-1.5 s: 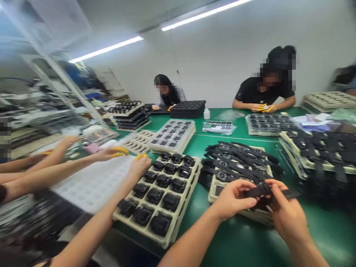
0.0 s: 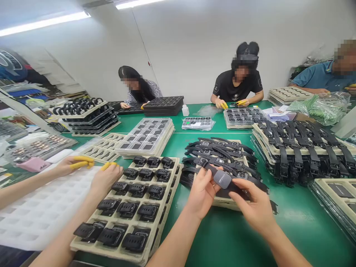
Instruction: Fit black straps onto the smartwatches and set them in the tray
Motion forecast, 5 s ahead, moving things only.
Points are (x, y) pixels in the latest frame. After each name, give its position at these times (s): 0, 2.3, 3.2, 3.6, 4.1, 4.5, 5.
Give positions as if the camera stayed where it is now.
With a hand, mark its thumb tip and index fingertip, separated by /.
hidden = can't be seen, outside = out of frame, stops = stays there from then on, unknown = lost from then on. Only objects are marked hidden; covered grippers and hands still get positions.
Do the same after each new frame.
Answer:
black smartwatch with strap: (222, 179) (236, 194) (234, 201) (237, 200) (227, 201) (229, 201) (230, 197)
right hand: (232, 194)/(231, 183) (237, 181)/(241, 194) (234, 181)/(243, 198) (237, 178)/(246, 195) (235, 187)/(233, 174) (231, 187)/(228, 184) (232, 187)/(234, 184)

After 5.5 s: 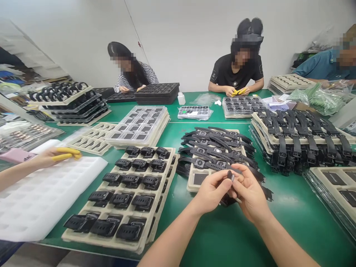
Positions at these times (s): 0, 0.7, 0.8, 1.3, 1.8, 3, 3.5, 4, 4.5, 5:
black smartwatch with strap: (229, 193) (237, 210) (238, 212) (238, 212) (236, 186) (224, 184) (240, 187) (235, 188) (237, 191) (238, 191)
left hand: (232, 181)/(239, 183) (244, 194)/(249, 212) (245, 195)/(251, 213) (246, 193)/(247, 217) (239, 190)/(242, 182) (216, 169)/(216, 168) (235, 189)/(229, 171) (237, 183)/(236, 176) (245, 194)/(240, 181) (242, 191)/(236, 179)
right hand: (232, 180)/(230, 171) (251, 163)/(248, 172) (251, 162)/(247, 171) (252, 163)/(247, 170) (241, 171)/(236, 177) (228, 190)/(222, 172) (243, 176)/(237, 178) (238, 179)/(235, 179) (246, 181)/(238, 176) (252, 183)/(244, 182)

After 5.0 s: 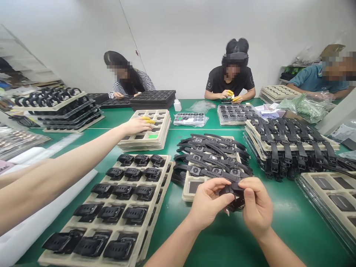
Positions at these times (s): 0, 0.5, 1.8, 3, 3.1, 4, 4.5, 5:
black smartwatch with strap: (234, 197) (235, 198) (231, 190) (234, 192) (233, 192) (232, 190) (233, 191) (227, 191)
left hand: (238, 198)/(232, 185) (243, 206)/(238, 193) (232, 189)/(228, 183) (234, 192)/(232, 181) (233, 191)/(232, 181) (233, 193)/(228, 180) (233, 193)/(230, 182) (230, 193)/(231, 183)
right hand: (248, 189)/(239, 188) (250, 186)/(243, 184) (237, 184)/(232, 185) (236, 184)/(229, 179) (237, 184)/(229, 180) (237, 183)/(236, 180) (236, 184)/(232, 184) (232, 186)/(226, 185)

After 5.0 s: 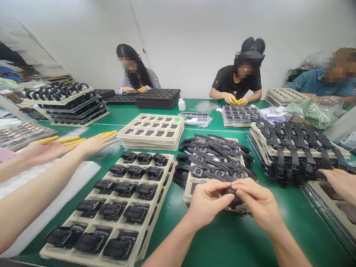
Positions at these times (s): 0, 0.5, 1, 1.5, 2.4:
black smartwatch with strap: (231, 197) (240, 205) (244, 205) (242, 193) (199, 191)
left hand: (233, 198)/(235, 187) (231, 197)/(234, 197) (228, 196)/(229, 207) (195, 184)/(203, 188) (189, 177)/(196, 182)
right hand: (236, 191)/(230, 189) (234, 190)/(228, 189) (229, 193)/(230, 193) (233, 181)/(231, 179) (242, 185)/(242, 175)

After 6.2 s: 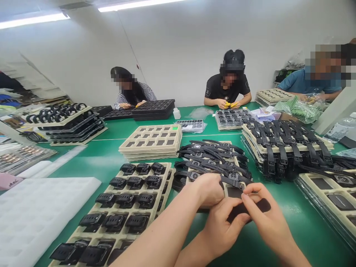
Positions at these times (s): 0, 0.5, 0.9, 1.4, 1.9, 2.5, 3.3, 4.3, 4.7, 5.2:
black smartwatch with strap: (245, 211) (237, 225) (231, 217) (231, 218) (230, 218) (229, 218) (223, 215) (217, 225) (226, 222) (226, 218)
left hand: (248, 215)/(251, 206) (225, 200)/(236, 196) (220, 195)/(231, 194) (230, 201)/(240, 197) (232, 202)/(233, 194) (230, 203)/(222, 201) (224, 196)/(224, 188) (224, 194)/(225, 201) (230, 197)/(236, 209) (227, 196)/(235, 209)
right hand: (243, 195)/(243, 197) (253, 212)/(244, 189) (237, 204)/(234, 199) (235, 209)/(233, 205) (234, 206)/(234, 209) (236, 206)/(235, 206) (226, 197)/(227, 200) (225, 195)/(226, 203) (237, 169)/(235, 173) (235, 166)/(234, 168)

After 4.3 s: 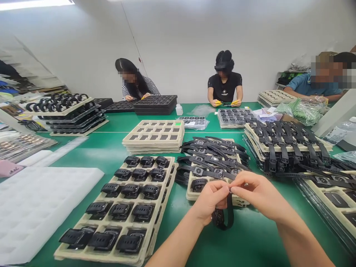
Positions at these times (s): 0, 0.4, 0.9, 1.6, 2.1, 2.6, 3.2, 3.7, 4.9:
black smartwatch with strap: (222, 215) (231, 212) (231, 209) (227, 194) (234, 189) (222, 188) (225, 200) (236, 192) (239, 198)
left hand: (230, 186)/(229, 194) (236, 190)/(240, 202) (233, 189)/(239, 201) (234, 193)/(237, 188) (232, 195)/(241, 189) (223, 183)/(221, 178) (217, 189)/(226, 178) (234, 195)/(233, 179) (239, 200)/(236, 191)
right hand: (230, 188)/(231, 195) (242, 164)/(239, 168) (240, 161)/(239, 164) (229, 187)/(229, 184) (241, 179)/(235, 182) (227, 194)/(218, 178) (224, 195)/(219, 199) (245, 180)/(237, 185) (257, 191)/(244, 193)

